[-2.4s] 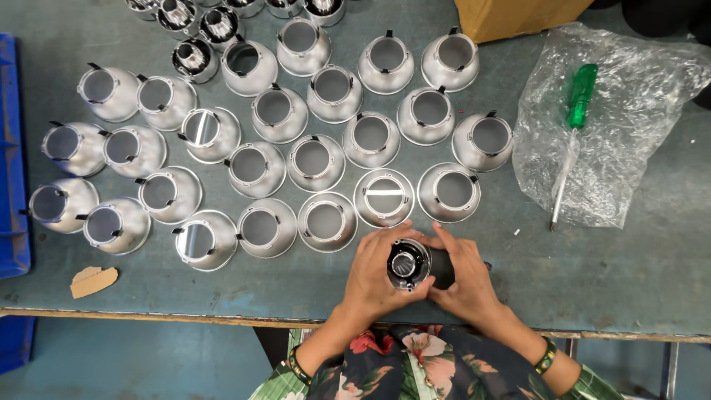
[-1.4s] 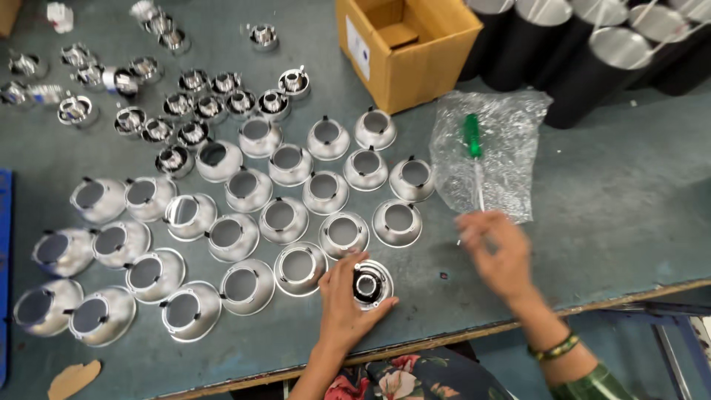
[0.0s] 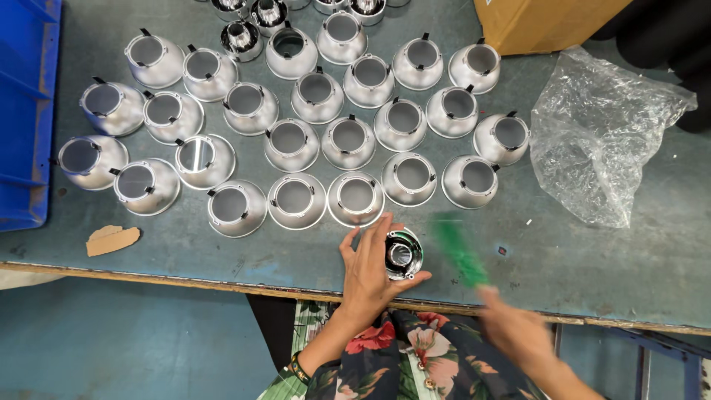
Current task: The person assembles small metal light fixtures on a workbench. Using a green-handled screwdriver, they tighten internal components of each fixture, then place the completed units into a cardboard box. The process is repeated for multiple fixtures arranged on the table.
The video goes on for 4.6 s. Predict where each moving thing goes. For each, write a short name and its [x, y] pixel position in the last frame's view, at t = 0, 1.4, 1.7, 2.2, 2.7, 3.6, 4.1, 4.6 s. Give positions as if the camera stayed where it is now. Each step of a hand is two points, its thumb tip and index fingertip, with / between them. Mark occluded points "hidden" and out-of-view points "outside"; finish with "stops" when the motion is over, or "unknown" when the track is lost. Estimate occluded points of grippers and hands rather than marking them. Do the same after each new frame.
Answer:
green-handled screwdriver: [475, 278] [447, 250] [448, 263] [462, 279] [473, 275] [429, 241] [430, 210] [498, 260]
chrome reflector insert: [402, 254] [377, 251] [377, 249] [383, 251] [404, 247] [400, 260] [414, 262] [411, 253]
silver cone housing: [404, 247] [370, 257] [378, 237] [379, 234] [401, 241] [405, 245] stops
left hand: [428, 277]/[386, 215] [396, 279]/[357, 218] [405, 273]/[368, 216] [404, 274]/[361, 225] [437, 269]/[390, 224] [410, 283]/[374, 228] [421, 286]/[398, 233] [429, 278]/[397, 225]
right hand: [487, 306]/[491, 282] [467, 286]/[460, 259] [472, 300]/[465, 272] [493, 316]/[479, 283] [489, 309]/[492, 285] [421, 284]/[428, 256] [436, 253]/[424, 237] [499, 304]/[501, 275]

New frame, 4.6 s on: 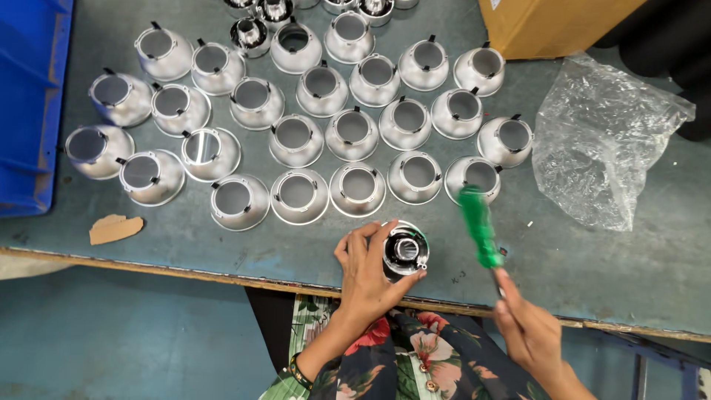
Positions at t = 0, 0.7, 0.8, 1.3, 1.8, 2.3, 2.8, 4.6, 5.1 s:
green-handled screwdriver: [491, 260] [506, 233] [510, 224] [493, 187] [489, 196] [472, 227] [461, 239] hidden hidden
black smartphone: hidden hidden hidden [321, 245] [321, 245] hidden hidden [39, 226] [26, 225]
silver cone housing: [401, 248] [392, 240] stops
left hand: [422, 277]/[392, 223] [433, 269]/[406, 224] [446, 299]/[440, 273] [440, 307]/[436, 281] [352, 231]/[368, 226] [334, 224]/[328, 226] [350, 253]/[345, 250] [4, 288]/[11, 264] outside
right hand: [491, 305]/[493, 276] [521, 287]/[523, 251] [521, 271]/[518, 238] [498, 229]/[496, 209] [489, 233]/[491, 203] [470, 255]/[474, 224] [463, 266]/[467, 241] unknown

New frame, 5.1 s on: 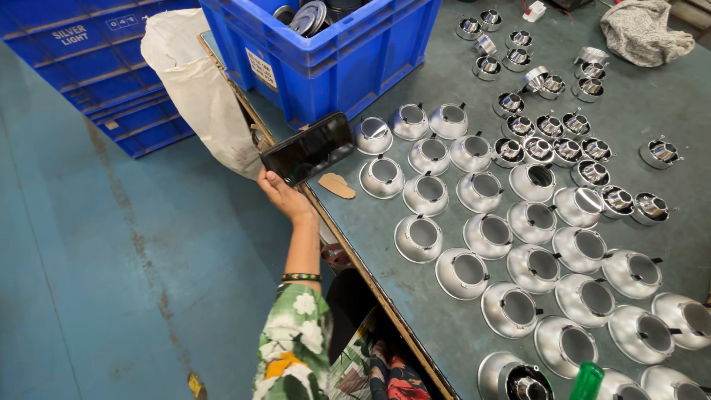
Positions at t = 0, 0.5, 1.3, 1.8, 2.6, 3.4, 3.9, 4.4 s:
green-handled screwdriver: hidden hidden outside outside [534, 356] outside outside outside
black smartphone: [308, 150] [326, 148] [342, 154] stops
chrome reflector insert: [528, 387] [528, 387] outside outside [498, 399] [504, 397] [642, 329] outside
silver cone housing: [500, 376] [500, 376] outside [500, 391] [472, 389] [493, 386] [621, 360] hidden
left hand: [255, 157]/[262, 144] [276, 138]/[279, 129] outside/[503, 352] outside/[508, 360] outside/[470, 353] outside/[493, 366] [628, 360]/[644, 303] outside

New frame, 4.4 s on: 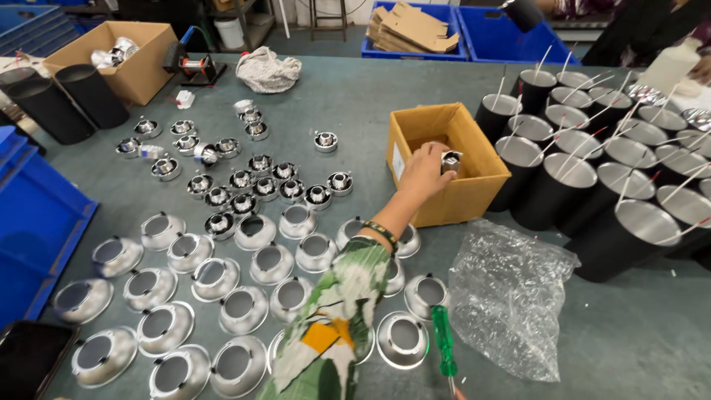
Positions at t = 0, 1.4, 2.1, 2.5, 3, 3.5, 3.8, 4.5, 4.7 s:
green-handled screwdriver: [449, 368] [463, 371] [439, 290] [448, 344] [440, 373] [433, 385] [433, 385] [433, 391] [433, 395]
chrome reflector insert: [318, 197] [309, 232] [352, 367] [356, 390] [368, 391] outside outside outside outside
silver cone housing: [402, 339] [402, 339] [398, 342] [385, 389] [372, 392] outside outside outside outside
left hand: [470, 166]/[456, 129] [323, 249]/[325, 215] [356, 371]/[364, 349] outside/[351, 363] outside/[366, 352] outside/[373, 372] outside/[375, 369] outside/[379, 378] outside/[380, 383]
right hand: [441, 380]/[444, 351] outside [420, 315]/[433, 326] [419, 377]/[433, 387] outside outside outside outside outside

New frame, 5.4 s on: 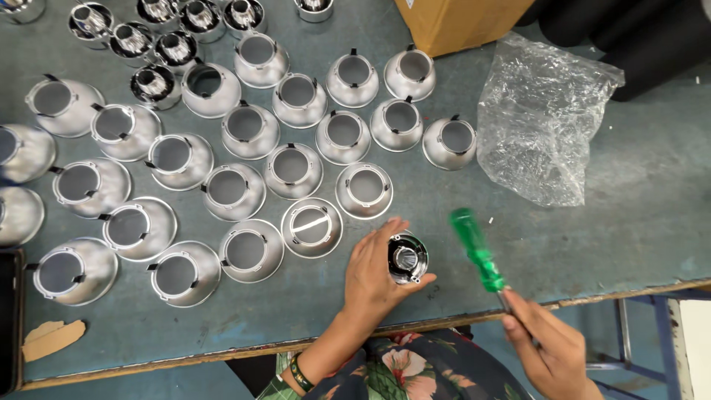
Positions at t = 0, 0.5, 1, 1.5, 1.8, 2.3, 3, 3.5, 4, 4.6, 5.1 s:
green-handled screwdriver: [494, 283] [460, 270] [428, 199] [419, 183] [455, 264] [500, 296] [427, 210] [447, 253] [457, 267] [420, 251] [442, 251]
chrome reflector insert: [407, 259] [407, 258] [408, 233] [415, 253] [408, 265] [405, 268] [409, 254] [367, 269] [364, 266] [358, 262] [358, 263]
silver cone housing: [408, 251] [406, 251] [407, 240] [408, 243] [399, 272] [400, 260] [398, 251] [369, 257] [365, 255] [359, 250] [355, 251]
left hand: [432, 278]/[395, 220] [430, 277]/[391, 217] [410, 264]/[388, 224] [424, 278]/[400, 224] [423, 291]/[396, 233] [419, 294]/[392, 239] [417, 305]/[380, 241] [394, 286]/[351, 240] [389, 283]/[348, 238] [384, 279]/[344, 236] [386, 278]/[333, 232]
right hand: [498, 317]/[501, 290] [480, 303]/[477, 278] [425, 230]/[417, 204] [428, 215]/[422, 192] [481, 302]/[476, 272] [486, 323]/[482, 303] [430, 244]/[418, 230] [456, 289]/[448, 261] [462, 302]/[461, 278] [440, 286]/[434, 259] [448, 286]/[445, 262]

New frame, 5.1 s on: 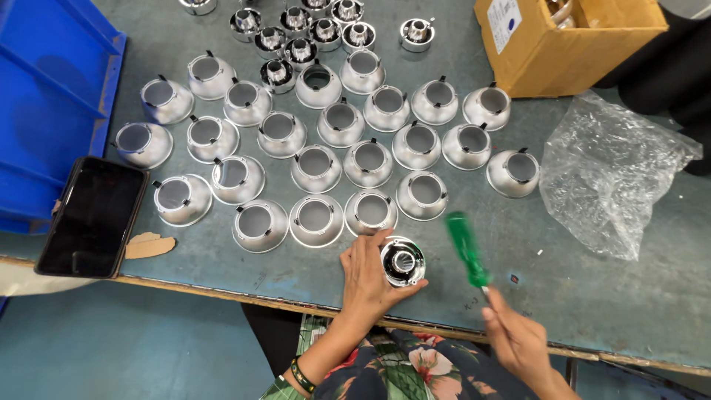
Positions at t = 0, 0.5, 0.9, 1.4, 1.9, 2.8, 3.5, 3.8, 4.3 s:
green-handled screwdriver: [480, 279] [451, 266] [424, 211] [517, 316] [476, 294] [486, 230] [493, 233] [493, 238] [486, 254]
chrome reflector insert: [402, 262] [408, 265] [414, 267] [413, 262] [409, 264] outside hidden hidden hidden
silver cone housing: [399, 254] [405, 259] [405, 265] [412, 253] [406, 254] outside hidden hidden hidden
left hand: [424, 284]/[387, 228] [428, 295]/[395, 229] [422, 296]/[395, 242] [433, 284]/[402, 235] [427, 286]/[397, 236] outside [392, 69]/[383, 26] [394, 69]/[386, 28] [441, 40]/outside
right hand: [479, 315]/[481, 290] [454, 300]/[453, 275] [432, 245]/[424, 221] [507, 344]/[508, 318] [491, 331]/[489, 304] [481, 252]/[477, 230] [478, 260]/[484, 236] [475, 254]/[482, 236] [465, 258]/[474, 243]

